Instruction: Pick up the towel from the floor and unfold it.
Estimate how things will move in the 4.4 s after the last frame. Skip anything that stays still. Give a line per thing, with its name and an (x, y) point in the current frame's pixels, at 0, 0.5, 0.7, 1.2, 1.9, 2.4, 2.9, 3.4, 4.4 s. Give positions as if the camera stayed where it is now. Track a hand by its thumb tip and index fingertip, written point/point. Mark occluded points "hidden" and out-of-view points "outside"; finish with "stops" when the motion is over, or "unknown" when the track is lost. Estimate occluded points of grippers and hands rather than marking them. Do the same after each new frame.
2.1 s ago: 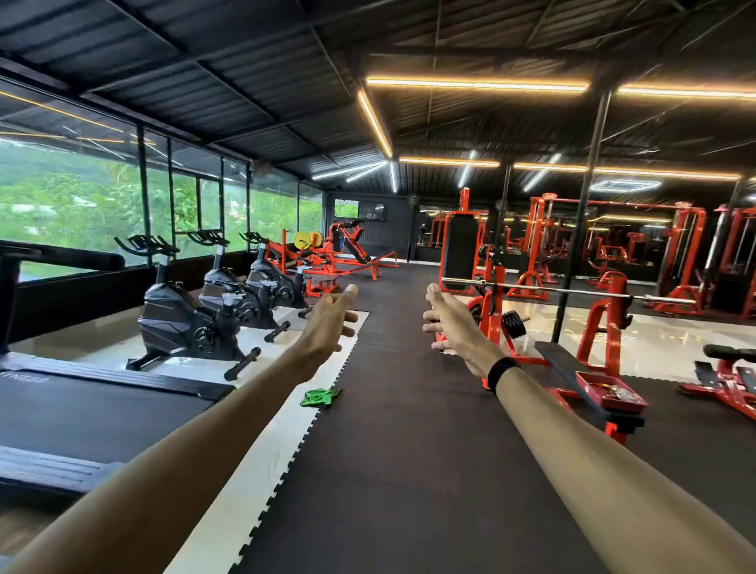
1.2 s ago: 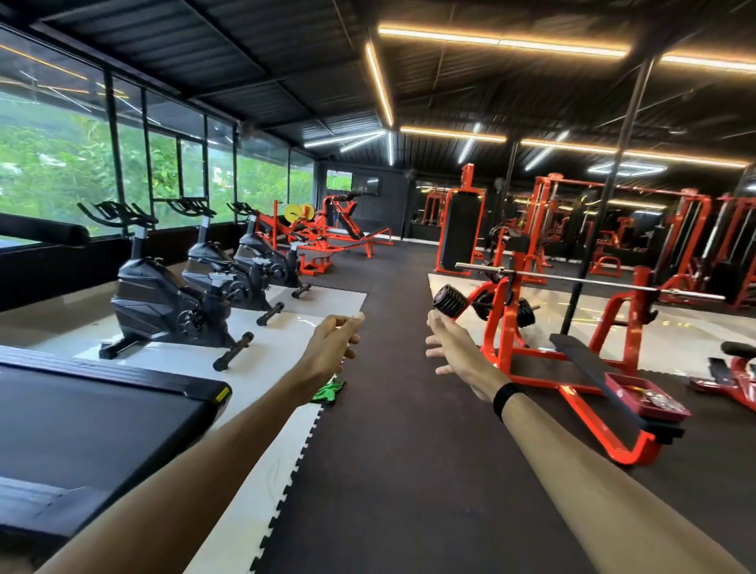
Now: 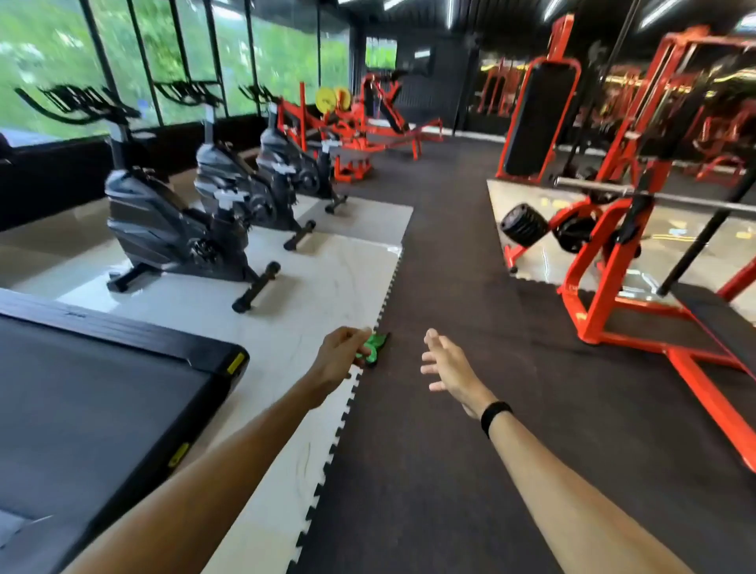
green and dark grey towel: (373, 347) (373, 347) (373, 347) (373, 347) (373, 347) (373, 347) (373, 347) (356, 341) (347, 225)
left hand: (366, 325)/(368, 342) (383, 309)/(385, 322) (387, 294)/(386, 305) (380, 272)/(380, 280) (373, 260)/(375, 264) (373, 300)/(377, 308) (373, 344)/(374, 353) (371, 357)/(371, 357) (347, 208)/(345, 207)
right hand: (428, 330)/(421, 340) (425, 308)/(420, 322) (425, 288)/(420, 302) (407, 264)/(405, 276) (388, 251)/(390, 259) (382, 280)/(385, 283) (380, 335)/(382, 337) (384, 337)/(382, 337) (348, 219)/(347, 219)

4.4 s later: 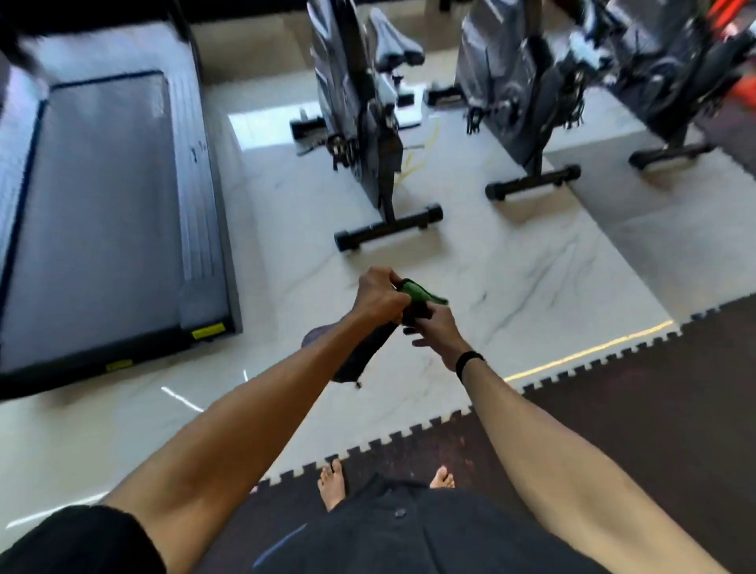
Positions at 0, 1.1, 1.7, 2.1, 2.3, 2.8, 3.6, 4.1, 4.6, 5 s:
green and dark grey towel: (384, 325) (416, 194) (462, 186) (460, 143) (427, 181) (470, 161) (475, 141) (500, 163) (488, 168) (466, 183)
left hand: (404, 298)/(402, 290) (433, 42)/(439, 22) (464, 133)/(440, 146) outside outside outside outside outside/(438, 18) (429, 69)/(432, 40) (421, 71)/(451, 17)
right hand: (401, 314)/(405, 309) (447, 50)/(439, 32) outside (602, 66)/(584, 45) (563, 107)/(547, 70) (471, 55)/(532, 79) (563, 80)/(580, 81) (601, 70)/(658, 67) (592, 102)/(628, 88) (599, 107)/(609, 80)

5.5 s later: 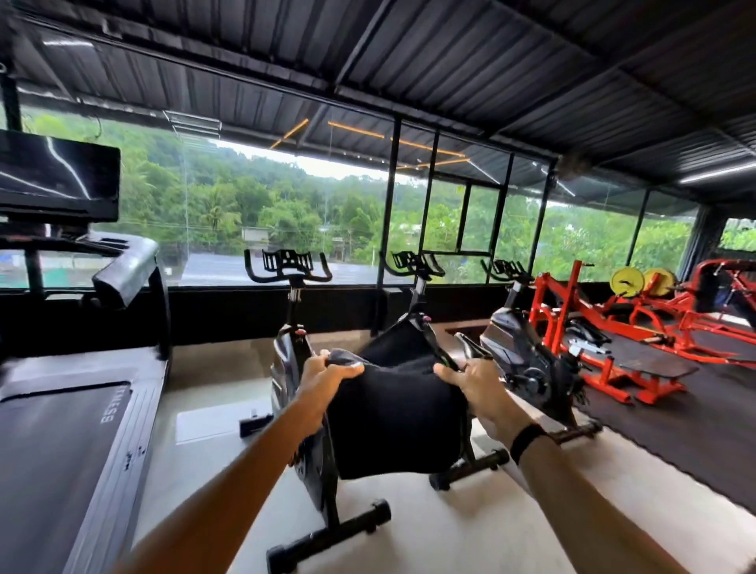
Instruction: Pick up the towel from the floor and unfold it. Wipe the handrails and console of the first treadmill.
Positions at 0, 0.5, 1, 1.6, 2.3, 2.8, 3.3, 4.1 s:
green and dark grey towel: (396, 408) (381, 409) (357, 384) (287, 369) (249, 298) (243, 296) (223, 281) (162, 276)
left hand: (362, 374)/(360, 369) (339, 395)/(340, 358) (316, 355)/(311, 344) (260, 323)/(255, 320) (211, 273)/(216, 270) (236, 271)/(244, 268) (217, 253)/(221, 257) (150, 261)/(138, 253)
right hand: (435, 372)/(436, 379) (419, 375)/(431, 360) (399, 362)/(411, 363) (328, 337)/(331, 328) (275, 281)/(278, 277) (253, 278)/(247, 271) (218, 263)/(215, 256) (153, 267)/(156, 262)

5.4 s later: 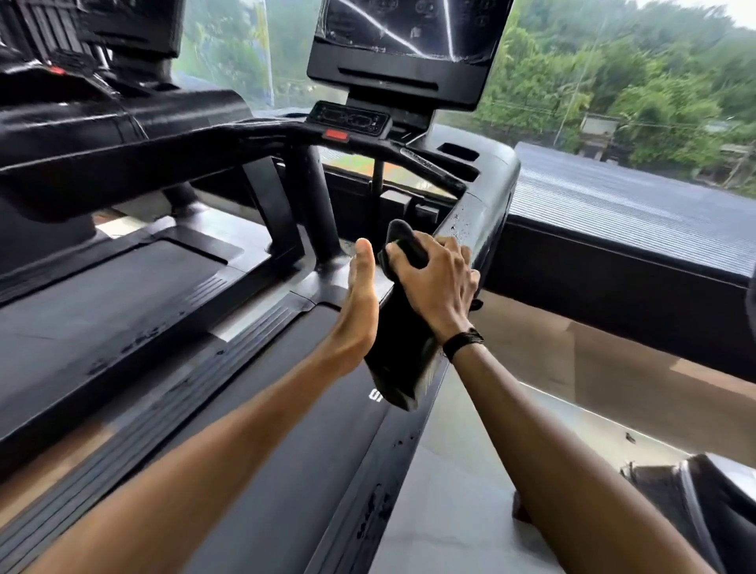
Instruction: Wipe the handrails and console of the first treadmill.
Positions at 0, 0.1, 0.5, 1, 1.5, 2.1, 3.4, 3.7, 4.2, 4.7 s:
green and dark grey towel: (408, 249) (404, 254) (401, 313) (443, 259) (411, 330) (454, 310) (391, 252) (411, 307) (450, 348) (477, 296)
left hand: (358, 245)/(374, 244) (354, 249)/(377, 248) (350, 243)/(382, 260) (366, 249)/(392, 260) (365, 252)/(395, 266) (398, 251)/(409, 276) (346, 249)/(351, 257) (348, 254)/(351, 261) (397, 256)/(392, 254) (418, 251)/(386, 238)
right hand: (392, 243)/(409, 234) (385, 262)/(405, 241) (381, 315)/(407, 282) (432, 261)/(449, 255) (402, 338)/(426, 316) (440, 314)/(456, 312) (388, 258)/(396, 231) (414, 297)/(429, 279) (441, 342)/(459, 340) (472, 295)/(479, 301)

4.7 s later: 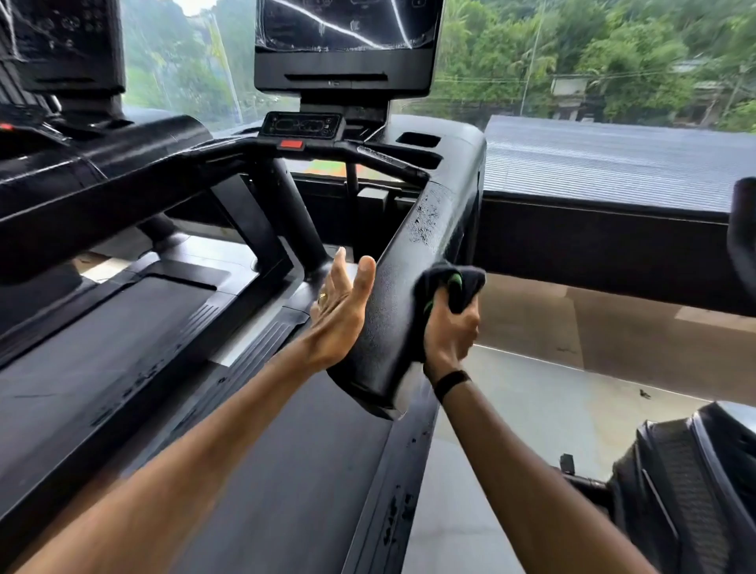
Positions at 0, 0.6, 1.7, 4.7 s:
green and dark grey towel: (450, 286) (423, 231) (447, 296) (446, 199)
left hand: (368, 256)/(342, 245) (385, 223)/(352, 233) (386, 214)/(362, 230) (420, 164)/(394, 178)
right hand: (443, 287)/(454, 291) (416, 242)/(435, 232) (432, 305)/(451, 289) (439, 200)/(443, 191)

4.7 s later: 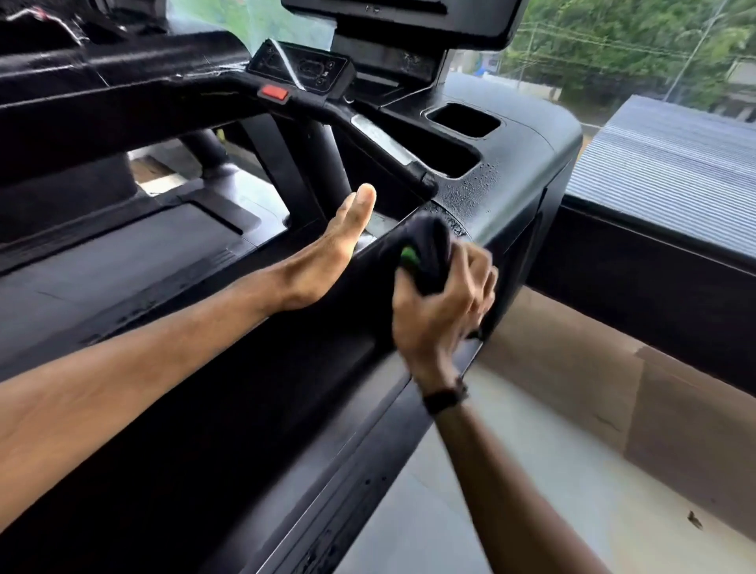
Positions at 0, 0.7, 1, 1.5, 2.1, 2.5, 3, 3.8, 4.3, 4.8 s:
green and dark grey towel: (425, 251) (381, 256) (472, 195) (392, 258) (417, 323) (531, 209) (513, 196) (485, 174) (454, 208) (452, 197)
left hand: (372, 183)/(363, 187) (307, 164)/(317, 146) (309, 163)/(310, 144) (327, 168)/(334, 152) (380, 192)/(383, 162) (423, 198)/(397, 171) unknown
right hand: (407, 254)/(430, 233) (368, 270)/(397, 229) (454, 207)/(479, 194) (395, 264)/(417, 223) (406, 332)/(430, 295) (517, 207)/(542, 211) unknown

